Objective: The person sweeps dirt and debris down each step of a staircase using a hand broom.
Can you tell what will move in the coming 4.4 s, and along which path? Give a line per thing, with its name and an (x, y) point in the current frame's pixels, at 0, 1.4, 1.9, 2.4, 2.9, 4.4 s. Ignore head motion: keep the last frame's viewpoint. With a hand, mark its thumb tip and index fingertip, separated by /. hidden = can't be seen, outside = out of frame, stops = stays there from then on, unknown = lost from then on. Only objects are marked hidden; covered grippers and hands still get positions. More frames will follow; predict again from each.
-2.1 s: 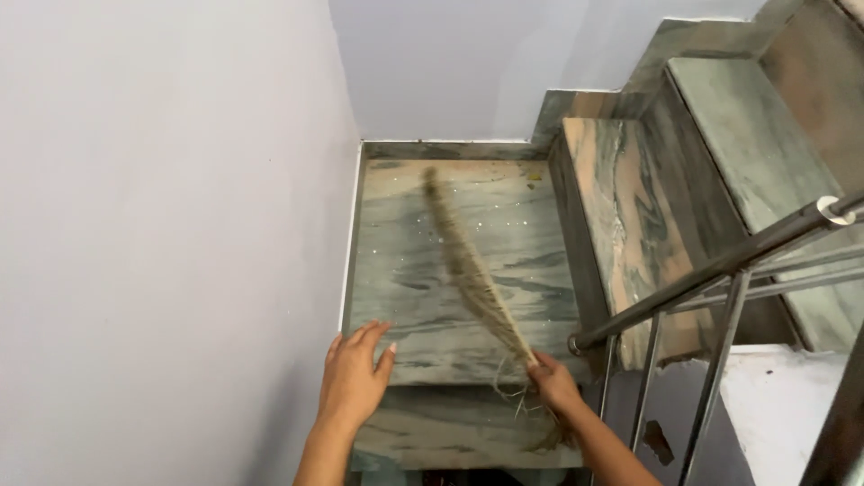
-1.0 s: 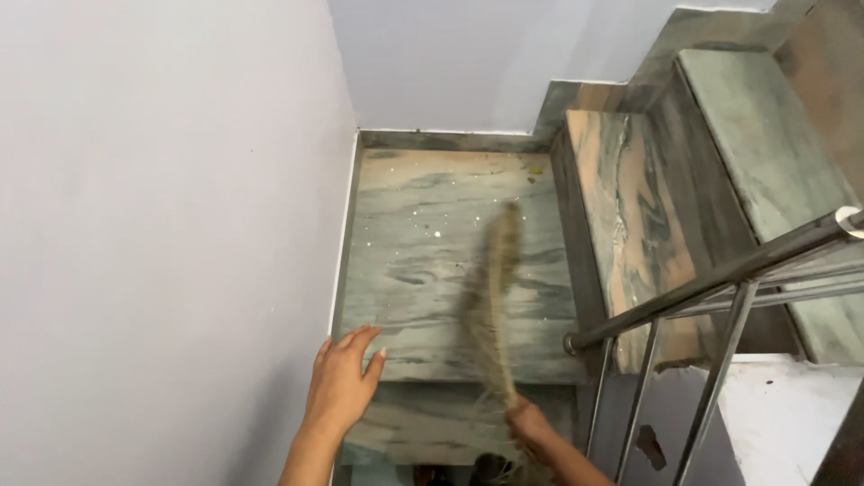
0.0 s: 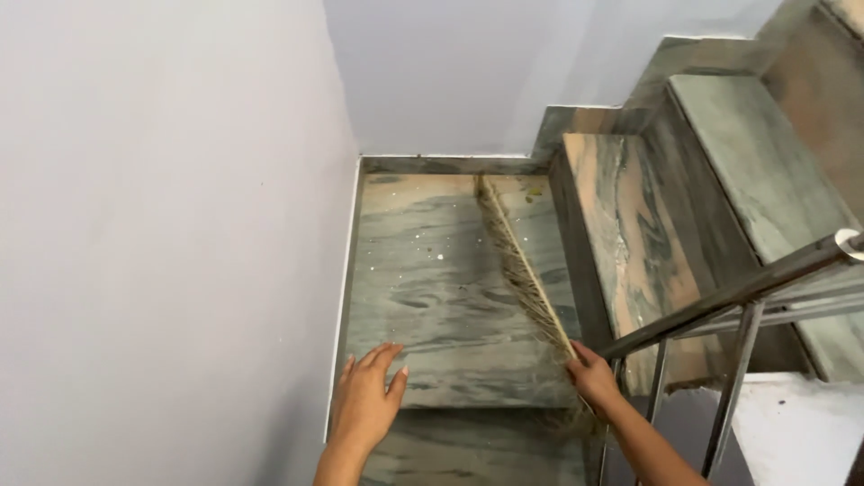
dried palm-frond hand broom: (537, 297) (547, 267) (555, 259) (557, 250) (543, 254) (519, 253)
left hand: (403, 368)/(398, 341) (419, 279)/(413, 262) (417, 277)/(412, 261) (419, 271)/(414, 256) (424, 271)/(420, 255) (429, 271)/(425, 256)
right hand: (565, 359)/(564, 341) (562, 319)/(565, 299) (567, 304)/(570, 283) (569, 294)/(574, 272) (566, 305)/(566, 285) (545, 284)/(538, 290)

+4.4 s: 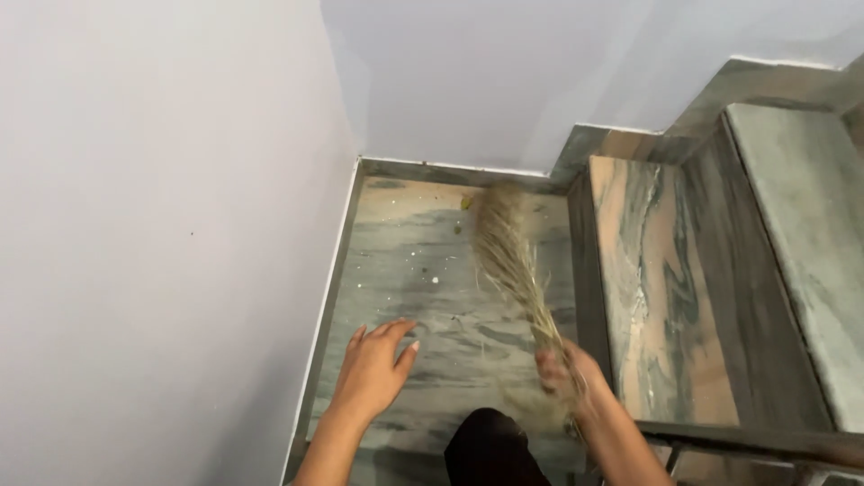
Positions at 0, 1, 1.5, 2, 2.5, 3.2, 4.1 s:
dried palm-frond hand broom: (531, 300) (516, 291) (517, 302) (537, 320) (535, 325) (543, 335) (546, 279)
left hand: (415, 345)/(414, 320) (403, 346)/(402, 321) (398, 347)/(397, 321) (394, 348)/(393, 324) (380, 353)/(378, 329) (378, 358)/(377, 333) (394, 334)/(390, 310)
right hand: (558, 342)/(548, 350) (534, 326)/(520, 345) (535, 342)/(526, 353) (552, 371)/(548, 374) (572, 410)/(576, 404) (576, 427)/(582, 425) (604, 339)/(607, 326)

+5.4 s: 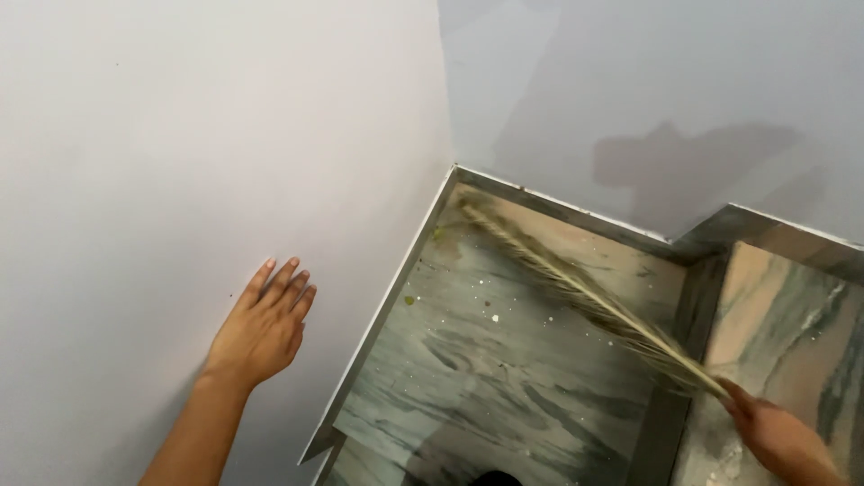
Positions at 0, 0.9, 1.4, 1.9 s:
dried palm-frond hand broom: (614, 311) (557, 312) (611, 331) (544, 328)
left hand: (300, 320)/(309, 283) (298, 326)/(305, 290) (295, 338)/(304, 300) (292, 343)/(299, 305)
right hand: (725, 404)/(726, 375) (627, 382)/(634, 392) (690, 435)/(688, 426) (628, 390)/(629, 397)

